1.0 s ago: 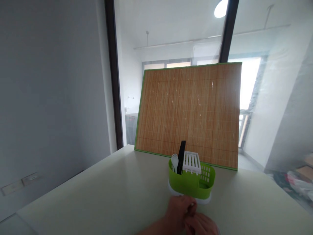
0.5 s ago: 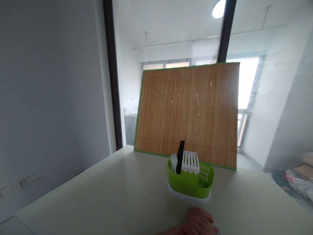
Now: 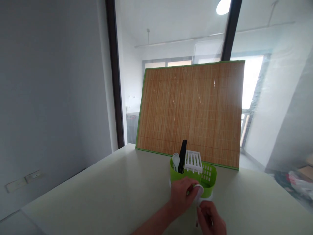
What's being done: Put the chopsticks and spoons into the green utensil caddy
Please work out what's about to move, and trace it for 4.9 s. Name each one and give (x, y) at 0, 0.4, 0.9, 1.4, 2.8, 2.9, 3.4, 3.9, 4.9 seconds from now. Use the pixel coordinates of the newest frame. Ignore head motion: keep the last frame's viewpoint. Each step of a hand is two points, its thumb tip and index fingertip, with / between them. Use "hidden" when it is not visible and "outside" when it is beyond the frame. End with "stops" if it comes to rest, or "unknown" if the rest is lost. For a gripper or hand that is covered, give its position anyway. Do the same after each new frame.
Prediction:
white plastic spoons: (198, 198) (196, 205) (195, 205) (176, 161) (240, 164) stops
left hand: (199, 189)/(199, 188) (197, 195)/(198, 192) (197, 196)/(197, 192) (173, 154)/(174, 150) (188, 201)/(185, 206) (189, 210)/(187, 218) (188, 209)/(187, 217) (189, 208)/(187, 217) (192, 217)/(189, 222)
right hand: (197, 211)/(199, 210) (189, 212)/(196, 219) (189, 211)/(195, 219) (191, 210)/(190, 202) (189, 218)/(187, 218) (190, 221)/(187, 223) (191, 223)/(188, 225) (191, 222)/(188, 224) (201, 190)/(203, 189)

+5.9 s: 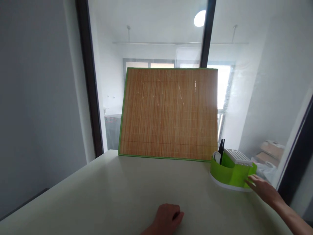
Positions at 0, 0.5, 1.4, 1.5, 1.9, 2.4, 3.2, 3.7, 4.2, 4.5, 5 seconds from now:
green utensil caddy: (232, 172) (234, 171) (234, 171) (234, 171) (234, 171) (234, 171) (234, 171) (236, 171) (223, 179) (199, 182) (178, 184)
left hand: (181, 213)/(177, 221) (181, 214)/(176, 221) (177, 217)/(177, 219) (176, 217)/(177, 218) (177, 217)/(177, 218) (177, 217)/(177, 218) (181, 189)/(179, 192) (231, 179)/(228, 167) (210, 177)/(208, 175) (184, 181)/(183, 178) (163, 184)/(160, 181)
right hand: (246, 180)/(245, 180) (242, 193)/(242, 189) (177, 215)/(177, 219) (178, 216)/(177, 218) (178, 216)/(177, 218) (178, 216)/(177, 217) (176, 215)/(176, 217) unknown

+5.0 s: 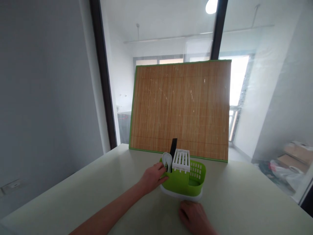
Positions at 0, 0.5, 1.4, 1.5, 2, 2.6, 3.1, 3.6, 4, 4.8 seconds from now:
white plastic spoons: (167, 161) (167, 163) (166, 167) (167, 167) (167, 167) (163, 161) (104, 186) (86, 214) (86, 216) (76, 225)
left hand: (168, 177)/(165, 174) (167, 161)/(167, 155) (171, 164)/(168, 159) (172, 165)/(170, 158) (172, 168)/(170, 163) (167, 150)/(163, 149) (122, 166)/(123, 163) (115, 187)/(115, 185) (116, 188)/(117, 186) (121, 186)/(119, 178)

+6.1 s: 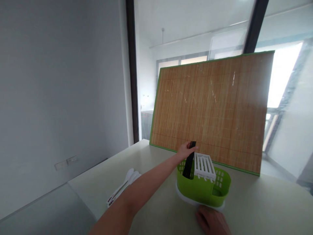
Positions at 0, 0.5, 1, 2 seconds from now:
black chopsticks: (189, 160) (186, 160) (183, 158) (114, 174)
left hand: (197, 147)/(195, 145) (194, 150)/(191, 154) (189, 149)/(188, 159) (124, 169)/(119, 175)

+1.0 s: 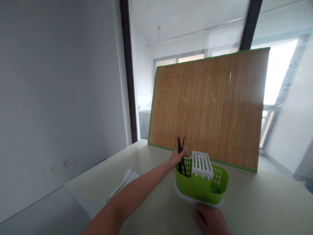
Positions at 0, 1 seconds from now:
black chopsticks: (181, 157) (112, 174)
left hand: (187, 148)/(186, 158) (122, 170)/(117, 176)

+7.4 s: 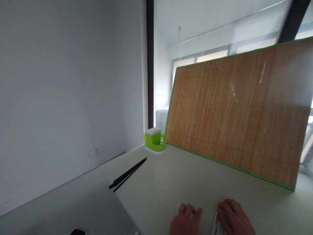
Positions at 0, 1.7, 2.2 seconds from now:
white plastic spoons: (218, 223) (215, 232) hidden
black chopsticks: (128, 174) (206, 222) (206, 217)
left hand: (202, 228)/(201, 211) (192, 199)/(191, 189) unknown
right hand: (219, 212)/(219, 208) (214, 220)/(208, 211) (209, 220)/(205, 215)

